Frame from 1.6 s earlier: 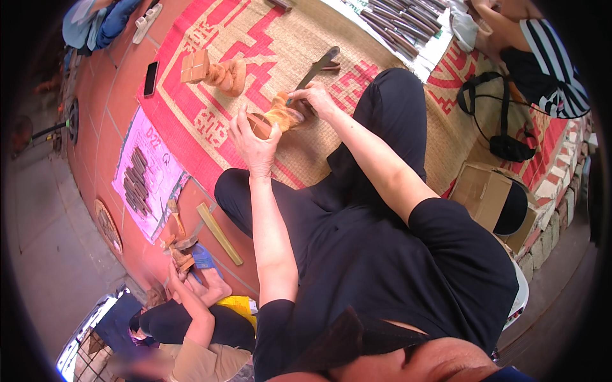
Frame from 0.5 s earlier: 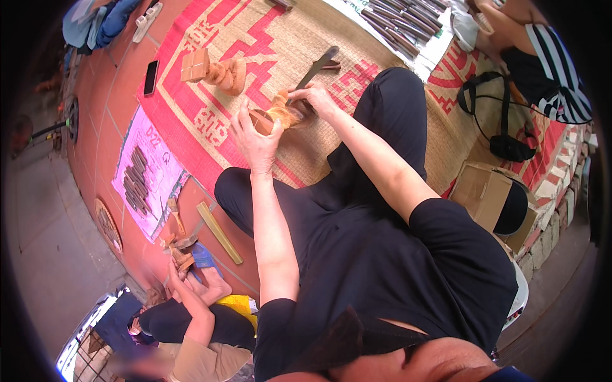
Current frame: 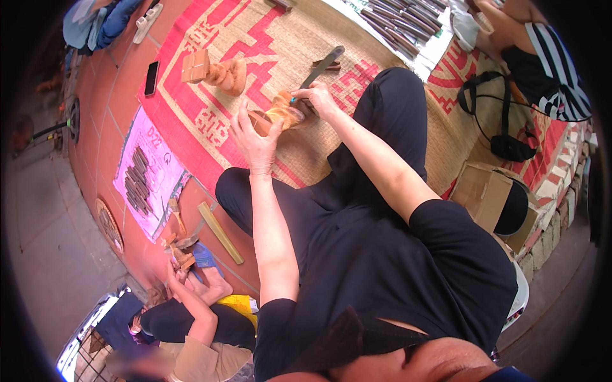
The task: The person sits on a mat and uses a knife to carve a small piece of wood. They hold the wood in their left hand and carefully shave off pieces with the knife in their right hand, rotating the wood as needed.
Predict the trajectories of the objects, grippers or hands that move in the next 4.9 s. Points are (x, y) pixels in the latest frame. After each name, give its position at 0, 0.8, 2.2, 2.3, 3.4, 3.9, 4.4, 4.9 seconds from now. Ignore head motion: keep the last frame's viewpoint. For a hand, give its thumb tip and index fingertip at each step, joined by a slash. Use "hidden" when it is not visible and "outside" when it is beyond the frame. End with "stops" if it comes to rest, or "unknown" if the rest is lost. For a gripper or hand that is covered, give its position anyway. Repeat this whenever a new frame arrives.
long flat metal carving knife: (317, 72) (313, 74) (319, 73) (316, 73) (319, 71) (301, 66) (311, 65) (330, 55)
left hand: (283, 118)/(245, 101) (259, 118)/(244, 103) (264, 116)/(248, 100) (262, 117)/(246, 101) (267, 112)/(252, 96) stops
right hand: (294, 95)/(293, 92) (289, 97)/(290, 96) (294, 94)/(297, 93) (291, 95)/(294, 95) (293, 91)/(295, 91) (285, 97)/(285, 89) (288, 88)/(293, 90) (302, 68)/(302, 68)

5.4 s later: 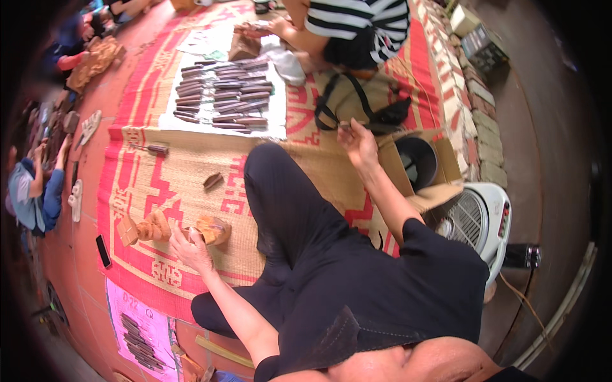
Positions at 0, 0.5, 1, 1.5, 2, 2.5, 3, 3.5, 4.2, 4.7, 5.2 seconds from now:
long flat metal carving knife: (338, 121) (355, 132) (356, 132) (354, 132) (241, 144) (198, 190) (203, 184) (202, 190) (204, 183) (201, 186) (199, 190)
left hand: (190, 230)/(175, 223) (191, 229)/(175, 221) (194, 228)/(178, 222) (194, 228)/(178, 223) (192, 233)/(177, 227) (189, 243)/(175, 235) (191, 241)/(177, 233) (190, 244)/(176, 235) (192, 245)/(176, 236) (194, 234)/(177, 232) (198, 241)/(182, 235)
right hand: (353, 119)/(346, 122) (358, 123)/(351, 125) (358, 129)/(352, 133) (356, 128)/(349, 133) (228, 171)/(228, 172) (200, 220)/(200, 213) (201, 212)/(202, 211) (201, 218)/(201, 216) (198, 210)/(201, 208) (199, 215)/(201, 213) (200, 219)/(201, 216)

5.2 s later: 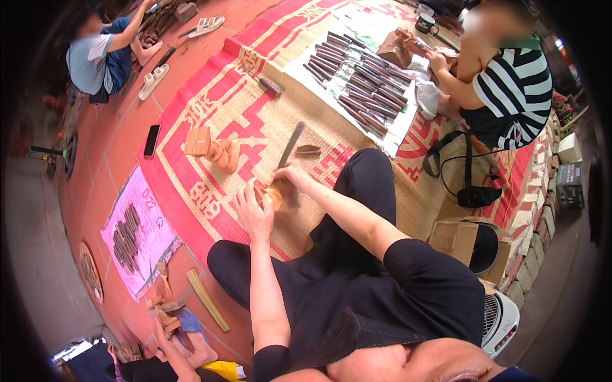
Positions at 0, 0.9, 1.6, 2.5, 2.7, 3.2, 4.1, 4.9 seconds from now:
long flat metal carving knife: (289, 149) (306, 148) (297, 153) (302, 151) (295, 151) (302, 147) stops
right hand: (273, 175)/(274, 172) (286, 168)/(287, 166) (281, 175)/(281, 169) (284, 169)/(285, 165) (279, 177)/(278, 173) (287, 166)/(285, 162) stops

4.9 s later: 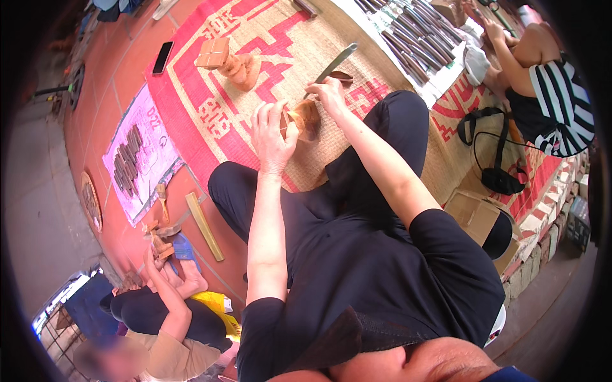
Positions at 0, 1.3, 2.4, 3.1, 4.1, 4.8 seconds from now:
carved wooden figurine: (301, 120) (302, 119) (300, 117) (301, 119) (288, 121) (290, 120)
left hand: (292, 124)/(285, 102) (292, 121)/(286, 100) (291, 123)/(286, 100) (290, 121)/(284, 100) (266, 124)/(255, 105) (274, 118)/(263, 100)
right hand: (308, 89)/(310, 86) (305, 96)/(305, 93) (307, 96)/(307, 91) (309, 94)/(310, 92) (314, 89)/(318, 90) (300, 101)/(296, 93)

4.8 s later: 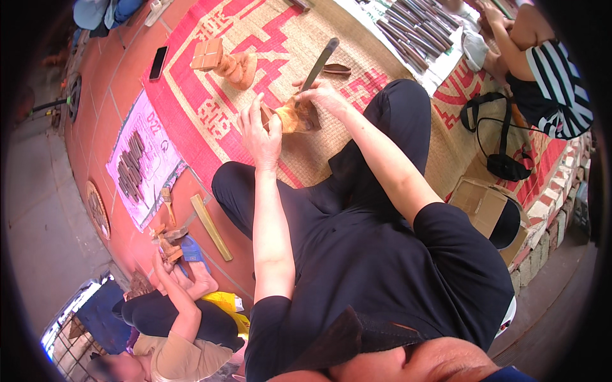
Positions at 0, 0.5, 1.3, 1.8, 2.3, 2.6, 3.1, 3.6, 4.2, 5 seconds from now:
left hand: (273, 115)/(261, 98) (275, 117)/(262, 96) (285, 113)/(276, 91) (284, 113)/(276, 92) (286, 115)/(277, 93) (285, 116)/(276, 94) (280, 116)/(270, 95) (283, 114)/(273, 94) stops

